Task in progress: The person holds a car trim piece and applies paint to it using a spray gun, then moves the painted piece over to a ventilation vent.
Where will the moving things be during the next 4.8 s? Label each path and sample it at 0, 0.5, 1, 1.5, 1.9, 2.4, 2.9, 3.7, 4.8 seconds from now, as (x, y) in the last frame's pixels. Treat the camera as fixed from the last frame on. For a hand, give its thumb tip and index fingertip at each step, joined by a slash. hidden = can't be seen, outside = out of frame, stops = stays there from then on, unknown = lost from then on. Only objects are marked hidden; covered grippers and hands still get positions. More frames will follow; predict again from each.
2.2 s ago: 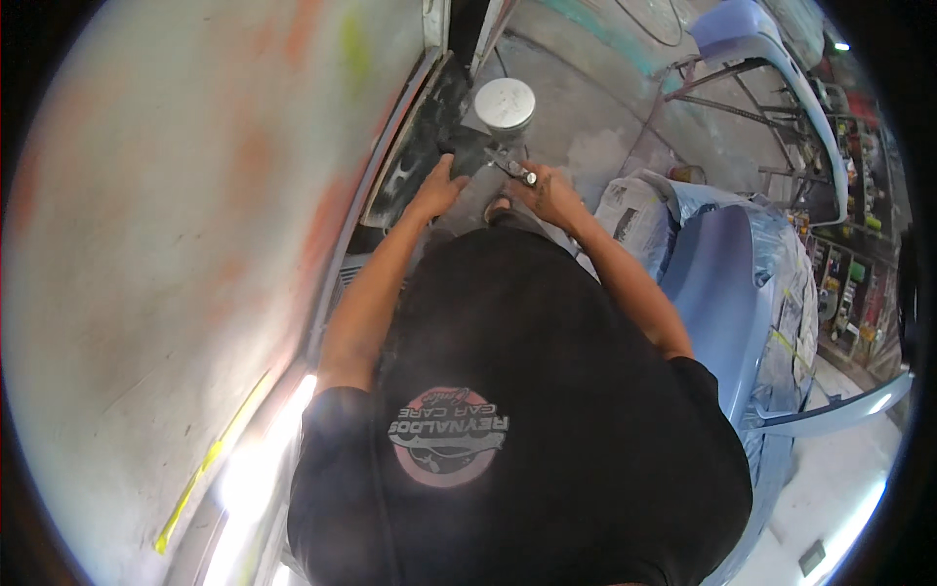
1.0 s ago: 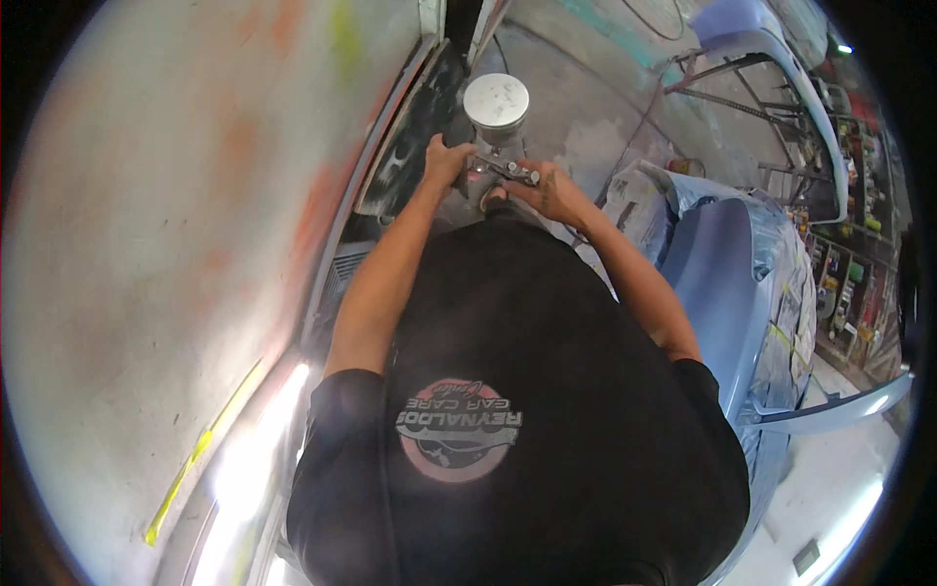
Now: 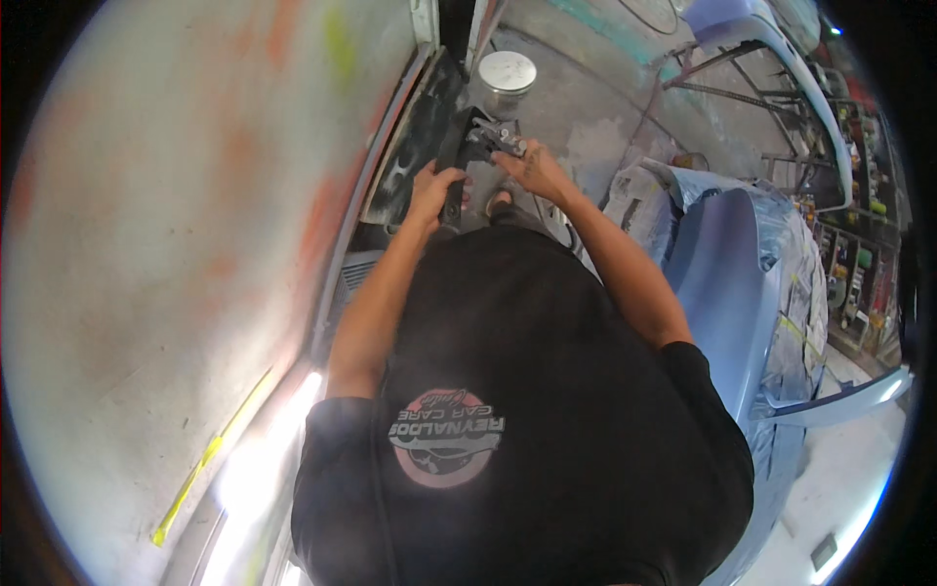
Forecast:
metal spray gun with paint cup: (502, 111) (497, 108) (486, 111) (470, 126) (470, 134) (464, 137) (470, 127) (468, 131) (470, 155)
curved black plastic trim piece: (455, 155) (438, 157) (430, 158) (443, 157) (450, 161) (457, 168) (454, 166) (457, 177) (458, 184)
left hand: (461, 172)/(455, 165) (443, 182)/(424, 162) (439, 187)/(427, 166) (450, 177)/(431, 159) (451, 196)/(457, 174) (455, 208)/(468, 194) (450, 211)/(461, 202) (451, 220)/(459, 213) (448, 222)/(449, 220)
right hand: (497, 158)/(504, 153) (495, 154)/(504, 149) (488, 155)/(497, 155) (485, 174)/(491, 159) (491, 176)/(494, 160) (484, 173)/(492, 162) (491, 167)/(497, 156) (484, 172)/(494, 158) (489, 192)/(501, 174)

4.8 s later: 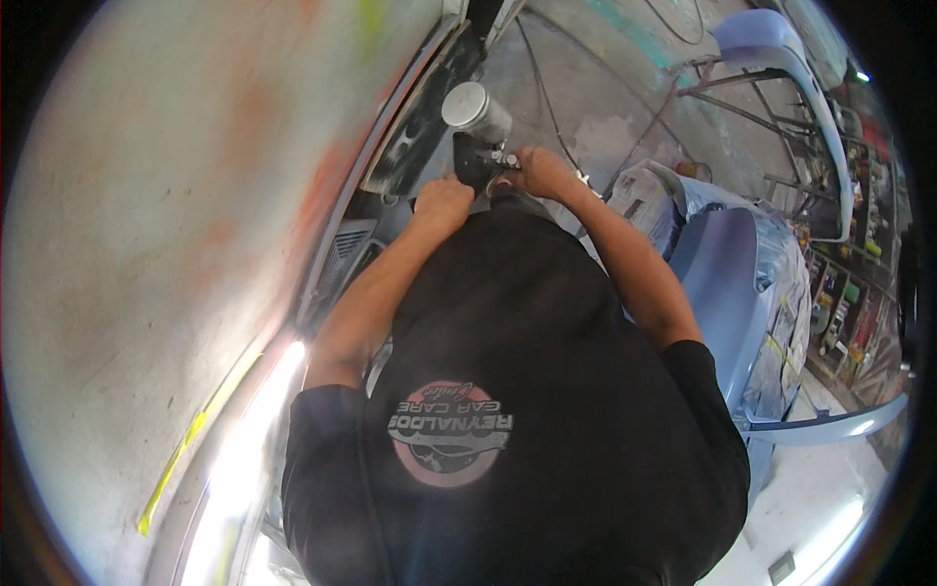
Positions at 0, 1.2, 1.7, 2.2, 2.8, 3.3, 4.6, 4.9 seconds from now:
metal spray gun with paint cup: (488, 136) (484, 134) (471, 140) (509, 115) (506, 128) (495, 151) (497, 136) (483, 145)
curved black plastic trim piece: (471, 164) (468, 164) (462, 172) (471, 156) (449, 165) (448, 192) (422, 185) (431, 174)
left hand: (458, 202)/(458, 200) (446, 198)/(448, 193) (443, 195)/(445, 184) (463, 190)/(455, 163) (440, 190)/(428, 163) (415, 230)/(447, 212) (412, 230)/(403, 207) (427, 205)/(406, 193)
right hand: (503, 176)/(516, 160) (498, 180)/(518, 162) (490, 189)/(512, 177) (507, 163)/(523, 162) (512, 177)/(529, 171) (509, 199)/(523, 190) (506, 187)/(513, 181) (503, 192)/(510, 174)

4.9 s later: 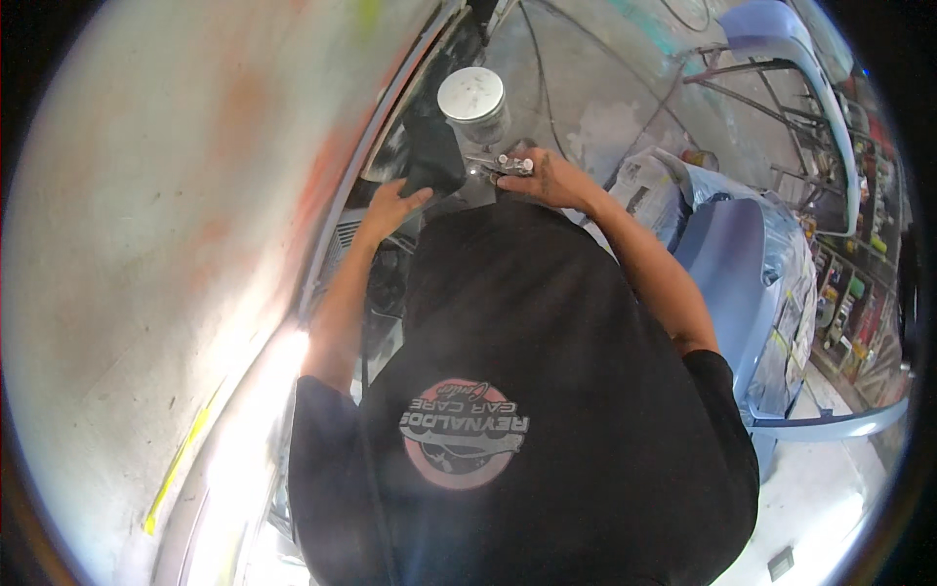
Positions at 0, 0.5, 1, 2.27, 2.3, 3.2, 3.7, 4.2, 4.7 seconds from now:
metal spray gun with paint cup: (485, 133) (480, 135) (491, 136) (480, 85) (479, 85) (449, 90) (465, 86) (468, 81) (481, 59)
curved black plastic trim piece: (432, 163) (430, 172) (411, 206) (417, 158) (416, 158) (413, 159) (418, 151) (420, 148) (412, 129)
left hand: (428, 195)/(407, 182) (439, 174)/(415, 159) (398, 257)/(406, 229) (424, 128)/(430, 138) (423, 129)/(428, 138) (402, 128)/(427, 151) (402, 138)/(424, 154) (421, 142)/(420, 142) (422, 143)/(406, 120)
right hand: (505, 182)/(512, 163) (498, 180)/(504, 164) (504, 182)/(508, 168) (479, 140)/(488, 129) (480, 139)/(488, 128) (457, 142)/(466, 128) (469, 135)/(482, 122) (473, 129)/(483, 128) (472, 108)/(488, 120)

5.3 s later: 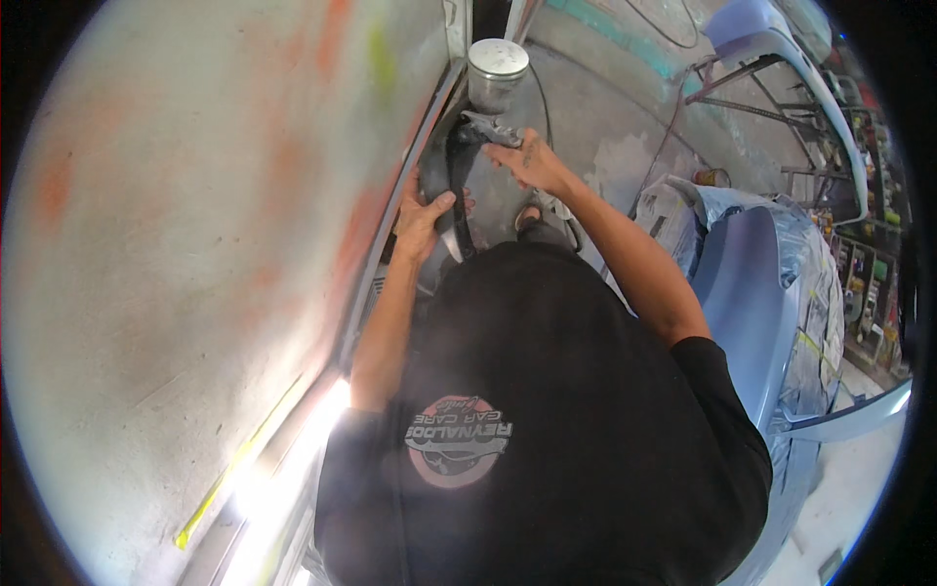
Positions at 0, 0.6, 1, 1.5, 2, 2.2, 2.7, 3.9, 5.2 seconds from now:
metal spray gun with paint cup: (492, 101) (494, 98) (492, 101) (489, 104) (499, 103) (494, 118) (477, 154) (489, 158) (497, 124)
curved black plastic trim piece: (439, 167) (439, 159) (436, 163) (438, 167) (438, 159) (442, 155) (445, 184) (469, 210) (474, 202)
left hand: (457, 196)/(433, 162) (459, 188)/(427, 162) (448, 188)/(427, 168) (450, 190)/(430, 164) (448, 186)/(418, 156) (454, 198)/(427, 158) (454, 212)/(455, 196) (500, 228)/(491, 225) (486, 225)/(478, 220)
right hand: (487, 151)/(499, 161) (486, 143)/(500, 151) (485, 145)/(499, 151) (485, 153)/(498, 162) (498, 158)/(509, 154) (507, 170)/(517, 165) (503, 198)/(505, 179) (522, 189)/(541, 179) (516, 166)/(535, 163)

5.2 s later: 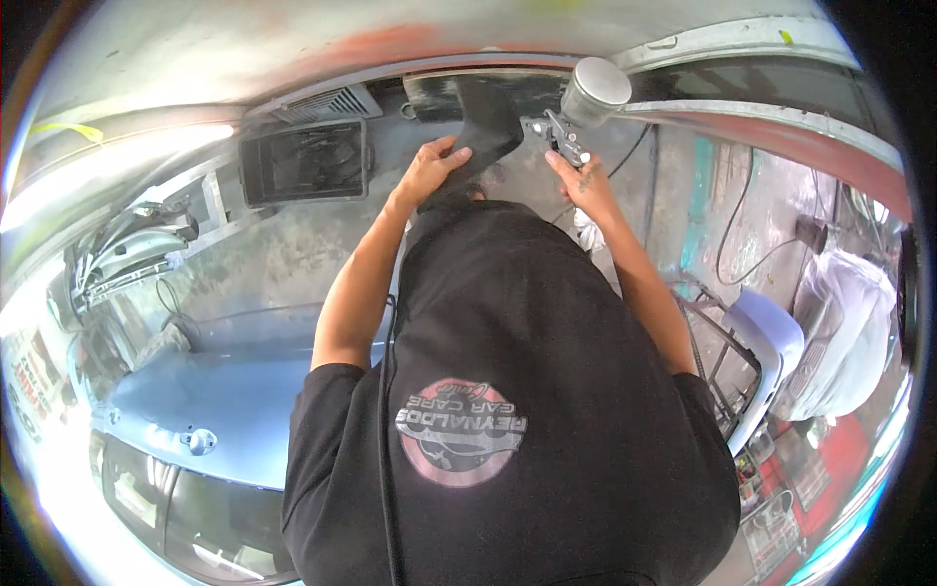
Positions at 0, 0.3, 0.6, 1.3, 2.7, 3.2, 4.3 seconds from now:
metal spray gun with paint cup: (578, 117) (541, 129) (545, 119) (580, 137) (609, 197) (638, 173) (622, 169)
curved black plastic trim piece: (485, 132) (472, 122) (469, 122) (478, 162) (431, 196) (512, 128) (429, 125)
left hand: (470, 154)/(469, 145) (467, 140)/(470, 136) (471, 147)/(465, 141) (452, 216)/(457, 185) (357, 251)/(403, 220) (475, 185)/(479, 155) (412, 174)/(406, 154)
right hand: (546, 152)/(557, 170) (529, 173)/(540, 171) (528, 168)/(534, 159) (563, 185)/(567, 194) (619, 266)/(617, 239) (634, 245)/(637, 220) (614, 240)/(611, 219)

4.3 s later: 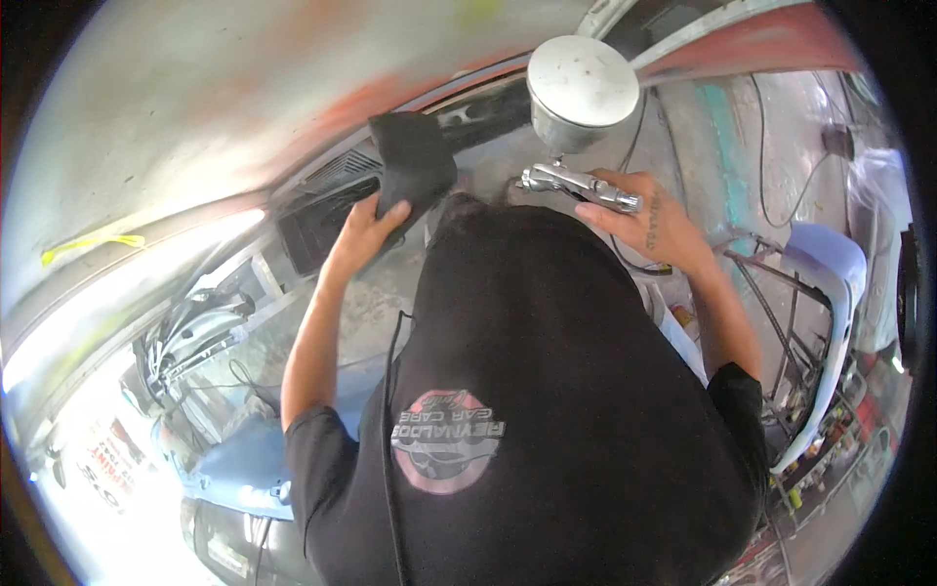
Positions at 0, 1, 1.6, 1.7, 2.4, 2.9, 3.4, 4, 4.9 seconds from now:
metal spray gun with paint cup: (574, 141) (484, 158) (476, 192) (467, 194) (488, 204) (484, 204) (485, 201) (474, 197) (479, 186)
curved black plastic trim piece: (413, 166) (423, 169) (338, 243) (324, 247) (299, 251) (302, 253) (303, 256) (303, 256) hidden
second black plastic trim piece: hidden (378, 203) (378, 203) (378, 203) (378, 203) (378, 203) (378, 203) (363, 213) (439, 170)
left hand: (408, 213)/(401, 197) (456, 197)/(434, 184) (362, 251)/(356, 249) (349, 253)/(344, 251) (319, 255)/(312, 259) (325, 258)/(312, 264) (384, 211)/(377, 193) (376, 240)/(366, 220) (444, 170)/(438, 165)
right hand: (586, 211)/(588, 193) (499, 204)/(500, 182) (489, 231)/(493, 216) (477, 231)/(481, 218) (493, 228)/(497, 219) (486, 227)/(492, 219) (487, 227)/(488, 215) (477, 225)/(486, 219) (466, 225)/(483, 209)

